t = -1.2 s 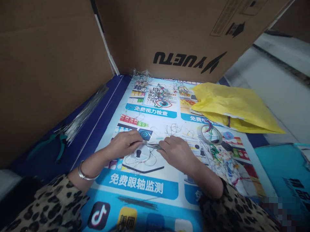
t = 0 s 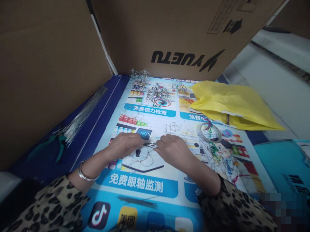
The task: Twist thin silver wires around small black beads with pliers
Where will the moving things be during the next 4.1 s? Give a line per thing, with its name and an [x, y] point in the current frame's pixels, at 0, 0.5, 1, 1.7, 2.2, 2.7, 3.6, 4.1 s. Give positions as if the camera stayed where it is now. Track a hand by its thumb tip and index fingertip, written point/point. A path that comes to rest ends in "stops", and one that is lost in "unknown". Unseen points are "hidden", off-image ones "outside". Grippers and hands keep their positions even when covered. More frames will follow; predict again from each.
small dark needle-nose pliers: [154, 146] [153, 146] [153, 146] [153, 146] [156, 144] [156, 142] [155, 142] [158, 138]
left hand: [141, 145]/[149, 143] [141, 144]/[146, 145] [141, 145]/[144, 147] [141, 149]/[147, 145] [139, 151]/[142, 150] unknown
right hand: [155, 148]/[160, 149] [155, 148]/[160, 150] [156, 149]/[159, 149] [156, 149]/[159, 149] [156, 145]/[162, 147] [154, 144]/[161, 147] [154, 145]/[159, 145] [160, 141]/[165, 141]

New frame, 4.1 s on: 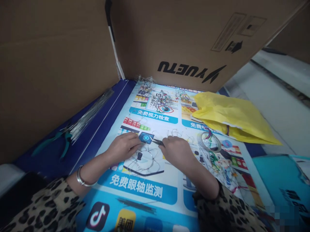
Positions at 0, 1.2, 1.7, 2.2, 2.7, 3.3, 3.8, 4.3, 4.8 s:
small dark needle-nose pliers: [160, 142] [167, 138] [158, 142] [149, 144] [158, 150] [148, 150] [148, 150] [150, 149] [151, 149]
left hand: [140, 145]/[141, 146] [137, 138]/[139, 136] [134, 138]/[138, 133] [133, 138]/[136, 137] [134, 141]/[135, 140] [135, 146]/[140, 145] [136, 146]/[140, 146] [137, 147]/[143, 145] [139, 148]/[144, 148]
right hand: [162, 146]/[166, 146] [167, 140]/[172, 142] [157, 145]/[162, 145] [150, 149]/[155, 149] [159, 154]/[162, 152] [154, 151]/[154, 151] [153, 150]/[152, 149] [157, 150]/[153, 148] [159, 150]/[154, 147]

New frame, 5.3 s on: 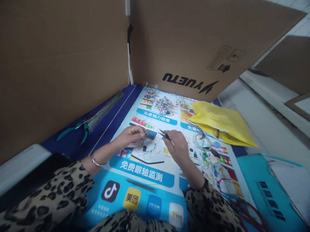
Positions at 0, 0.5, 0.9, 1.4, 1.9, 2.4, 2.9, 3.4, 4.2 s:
looped silver wire flower: [149, 142] [153, 137] [152, 139] stops
left hand: [145, 135]/[144, 138] [153, 124]/[149, 127] [152, 126]/[149, 127] [153, 127]/[150, 129] [153, 129]/[149, 129] [153, 128]/[150, 129] stops
right hand: [165, 138]/[164, 132] [165, 139]/[166, 139] stops

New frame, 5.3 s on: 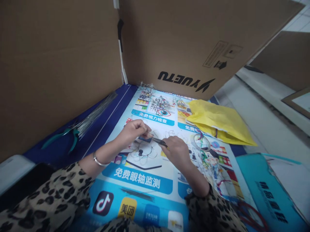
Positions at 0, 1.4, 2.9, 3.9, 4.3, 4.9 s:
small dark needle-nose pliers: [162, 142] [155, 146] [167, 144] [163, 144] [161, 144] [159, 144]
left hand: [149, 129]/[146, 132] [153, 137]/[149, 138] [147, 133]/[148, 136] [147, 132]/[148, 134] [145, 135]/[143, 137] [147, 134]/[145, 138]

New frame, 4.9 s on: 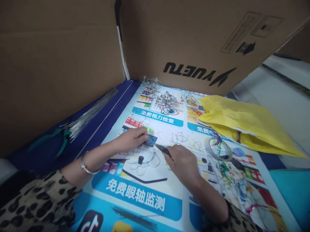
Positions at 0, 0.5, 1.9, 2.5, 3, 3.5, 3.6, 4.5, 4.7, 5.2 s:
looped silver wire flower: [147, 153] [148, 152] [149, 153] [154, 159] [154, 159] [154, 159] [154, 159] [151, 156] [150, 156] [148, 155]
left hand: [148, 137]/[146, 142] [149, 137]/[148, 138] [148, 142]/[152, 141] [159, 152]/[158, 155] [158, 151]/[156, 158] [156, 152]/[154, 156] [154, 151]/[154, 154] [150, 146]/[150, 148] [151, 143]/[149, 145] [149, 138]/[146, 141]

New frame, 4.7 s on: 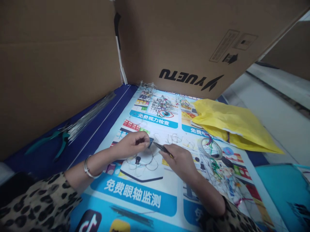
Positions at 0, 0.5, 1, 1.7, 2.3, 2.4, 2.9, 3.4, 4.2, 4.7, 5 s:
small dark needle-nose pliers: [163, 149] [162, 149] [160, 149] [159, 151] [160, 150] [160, 150] [164, 151] [157, 153] [154, 153] stops
right hand: [161, 152]/[162, 150] [160, 151]/[164, 151] [159, 152]/[164, 151] [159, 154]/[163, 153] [159, 153]/[163, 153] [159, 153]/[163, 153] [162, 154]/[166, 153] [163, 155]/[163, 156] stops

